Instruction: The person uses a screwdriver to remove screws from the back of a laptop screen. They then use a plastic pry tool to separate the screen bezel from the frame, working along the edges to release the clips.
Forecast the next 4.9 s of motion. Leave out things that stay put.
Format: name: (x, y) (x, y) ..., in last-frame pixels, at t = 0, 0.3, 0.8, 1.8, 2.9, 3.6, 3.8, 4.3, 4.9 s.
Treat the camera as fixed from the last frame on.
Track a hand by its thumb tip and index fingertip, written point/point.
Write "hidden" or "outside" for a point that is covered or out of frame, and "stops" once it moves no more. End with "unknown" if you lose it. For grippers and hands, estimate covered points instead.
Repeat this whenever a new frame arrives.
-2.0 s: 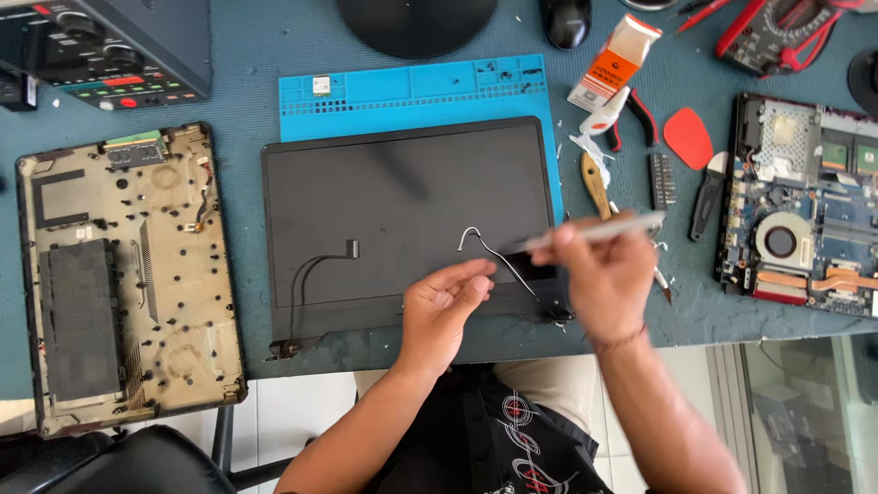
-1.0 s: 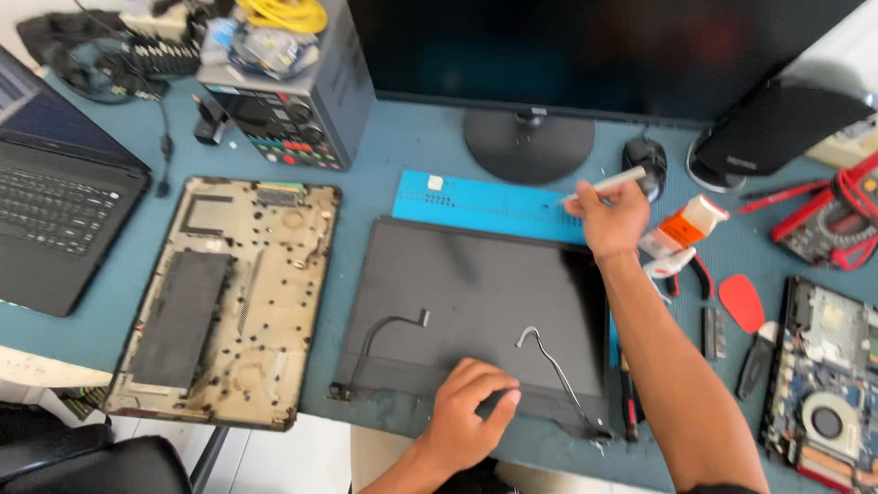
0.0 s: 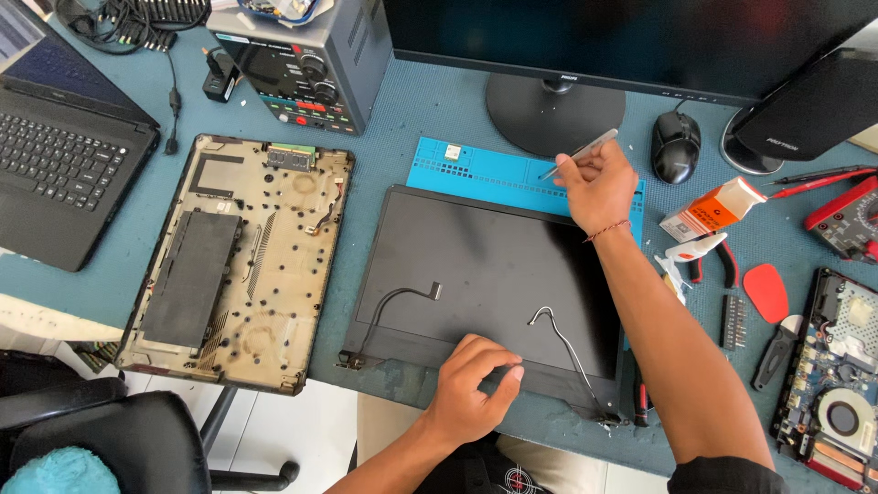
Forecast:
silver metal tweezers: (579, 154) (581, 156) (552, 287) (368, 301) (368, 302) (368, 302) (369, 303) (362, 314) (365, 304)
left hand: (518, 366)/(518, 364) (516, 367)/(517, 366) (494, 369)/(497, 365) (365, 363)/(337, 345) stops
right hand: (558, 158)/(580, 166) (561, 162)/(571, 162) (540, 292)/(548, 283) (353, 308)/(361, 300) (353, 309)/(360, 302) (355, 307)/(361, 302) (355, 308)/(361, 303) (345, 320)/(354, 314) (349, 310)/(356, 307)

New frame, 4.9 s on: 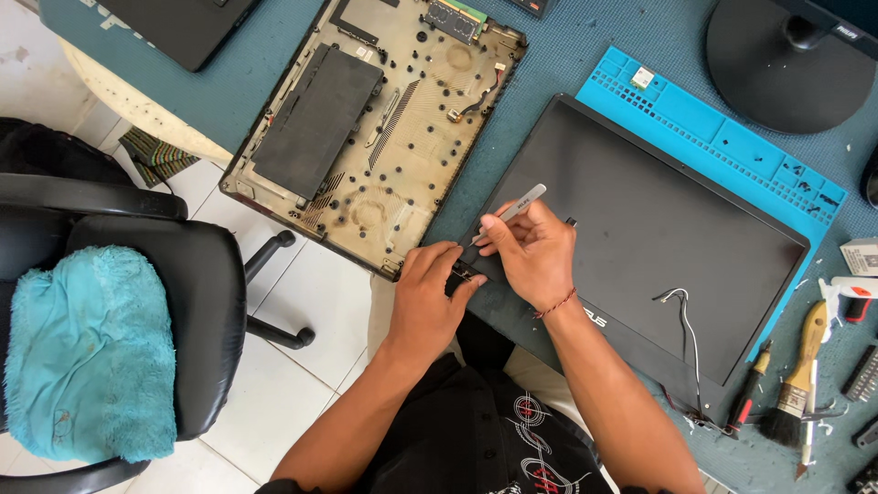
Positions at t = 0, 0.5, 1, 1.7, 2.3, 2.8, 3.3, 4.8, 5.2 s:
silver metal tweezers: (508, 215) (507, 216) (502, 228) (517, 255) (517, 275) (521, 236) (519, 243) (522, 213) (522, 213)
right hand: (489, 217)/(495, 216) (487, 222)/(493, 215) (482, 237)/(484, 228) (489, 255)/(485, 251) (492, 267)/(481, 264) (500, 239)/(496, 231) (492, 244)/(486, 238) (499, 222)/(496, 223) (501, 220)/(498, 220)

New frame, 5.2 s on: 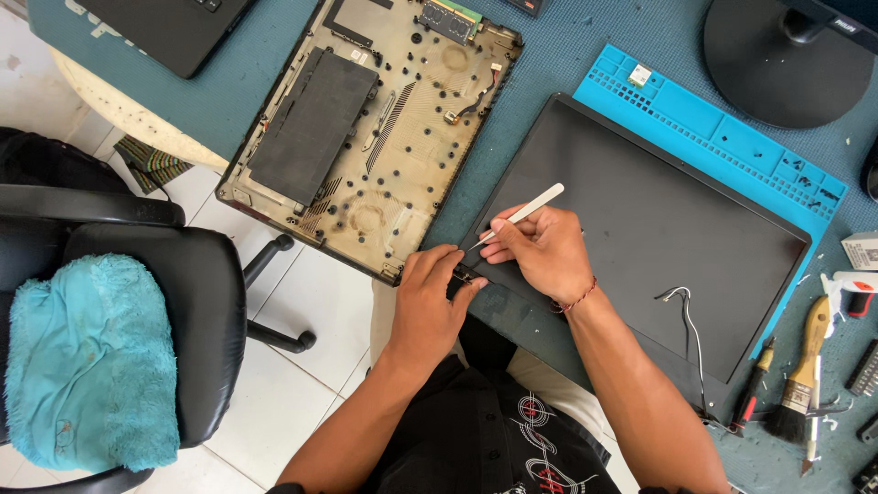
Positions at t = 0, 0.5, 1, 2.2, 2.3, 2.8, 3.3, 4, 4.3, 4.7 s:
silver metal tweezers: (517, 215) (517, 229) (522, 235) (516, 228) (518, 227) (518, 244) (518, 248) (520, 233) (516, 230) (514, 222)
left hand: (483, 277)/(462, 253) (483, 278)/(463, 253) (483, 279)/(463, 254) (480, 278)/(461, 256) (482, 279)/(462, 257) (483, 280)/(462, 251) (487, 282)/(458, 248) (487, 287)/(455, 247) (477, 287)/(456, 259) (462, 281)/(459, 262)
right hand: (496, 223)/(494, 223) (493, 234)/(492, 232) (494, 235)/(491, 232) (492, 234)/(487, 232) (496, 234)/(489, 231) (496, 248)/(492, 239) (493, 252)/(489, 245) (496, 239)/(491, 232) (492, 236)/(487, 229) (494, 229)/(492, 226)

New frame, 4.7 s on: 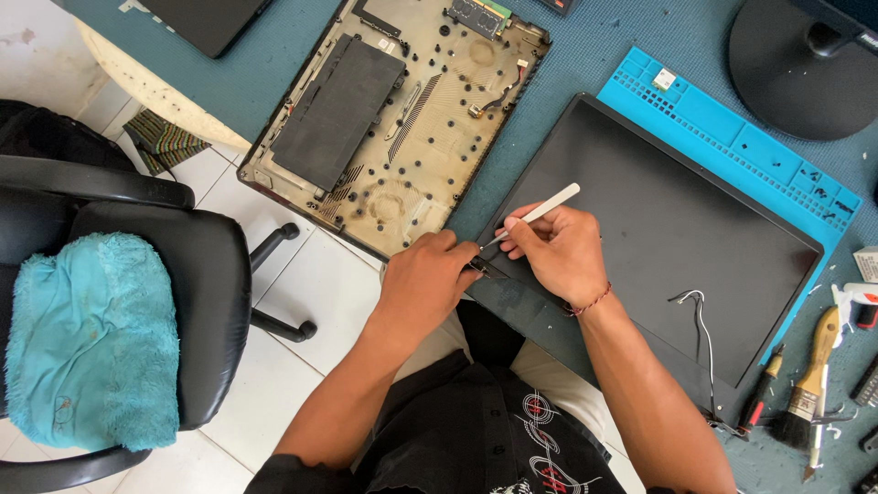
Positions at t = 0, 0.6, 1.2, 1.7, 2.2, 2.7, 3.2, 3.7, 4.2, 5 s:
silver metal tweezers: (531, 217) (529, 215) (534, 218) (529, 214) (532, 215) (529, 216) (524, 215) (526, 216) (527, 216) (810, 175)
left hand: (476, 273)/(473, 254) (475, 266)/(473, 256) (474, 269)/(473, 259) (479, 269)/(474, 258) (478, 272)/(470, 253) (474, 271)/(461, 262) (472, 268)/(456, 265) (470, 268)/(454, 266) (470, 270)/(454, 265) (606, 316)/(590, 291)
right hand: (511, 223)/(508, 220) (508, 223)/(506, 222) (513, 224)/(512, 223) (509, 223)/(507, 221) (511, 221)/(511, 223) (507, 223)/(507, 222) (501, 222)/(499, 218) (504, 222)/(500, 217) (507, 220)/(501, 219) (779, 167)/(771, 167)

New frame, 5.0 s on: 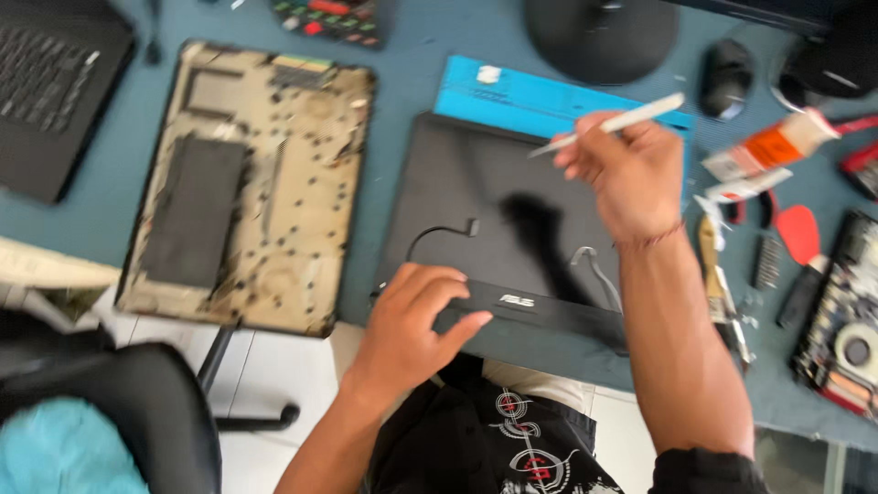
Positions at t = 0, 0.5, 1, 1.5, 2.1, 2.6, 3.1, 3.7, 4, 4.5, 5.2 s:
silver metal tweezers: (608, 125) (657, 77) (656, 73) (662, 76) (674, 72) (682, 78) (685, 71) (684, 69) (704, 79) (716, 116) (703, 289)
left hand: (487, 314)/(467, 296) (552, 328)/(532, 312) (557, 332)/(538, 322) (560, 337)/(541, 329) (574, 215)/(571, 212) (586, 137)/(579, 112) (591, 121)/(588, 110) (581, 122)/(581, 116) (580, 120)/(578, 122) (582, 118)/(576, 101) (570, 346)/(569, 320)
right hand: (583, 127)/(578, 128) (628, 88)/(619, 89) (619, 79)/(619, 83) (621, 86)/(616, 91) (633, 82)/(625, 82) (638, 86)/(642, 84) (636, 83)/(641, 82) (635, 82)/(641, 78) (654, 89)/(658, 87) (657, 125)/(666, 116) (669, 287)/(670, 246)

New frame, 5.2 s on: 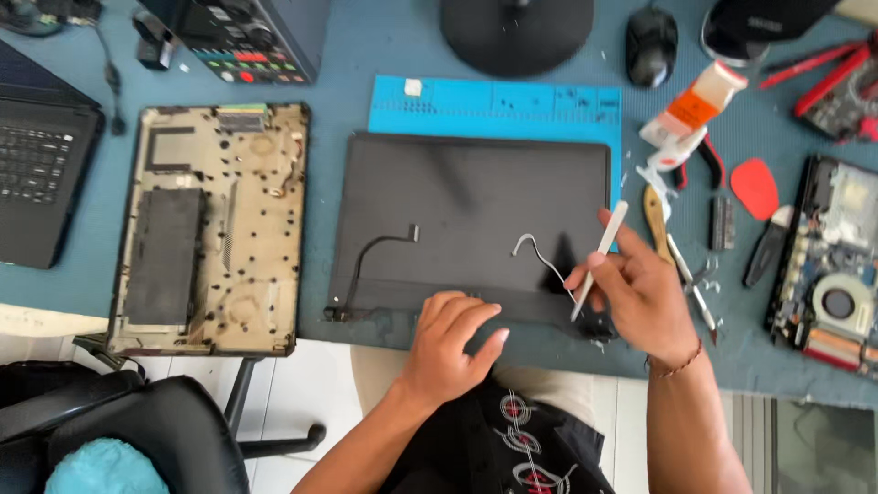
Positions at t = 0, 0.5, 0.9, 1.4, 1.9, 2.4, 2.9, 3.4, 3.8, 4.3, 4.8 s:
silver metal tweezers: (599, 258) (655, 280) (659, 292) (716, 331) (722, 327) (744, 308) (752, 306) stops
red and black screwdriver: (633, 299) (633, 299) (633, 299) (633, 299) (633, 299) (633, 299) (634, 283) (666, 294) (661, 303) (653, 313) (649, 320)
left hand: (504, 332)/(501, 307) (521, 329)/(516, 320) (588, 354)/(588, 332) (610, 338)/(611, 332) (606, 339)/(611, 333) (605, 337)/(611, 332) (608, 341)/(602, 326) (607, 339)/(608, 333) (609, 337)/(608, 329) (604, 336)/(595, 328) (603, 333)/(594, 326)
right hand: (599, 261)/(599, 219) (639, 289)/(650, 273) (636, 308)/(644, 291) (695, 326)/(712, 322) (694, 331)/(712, 321) (724, 311)/(743, 302) (623, 291)/(637, 294) (660, 296)/(690, 276) (651, 311)/(679, 287) (639, 314)/(658, 301) (642, 323)/(643, 313)

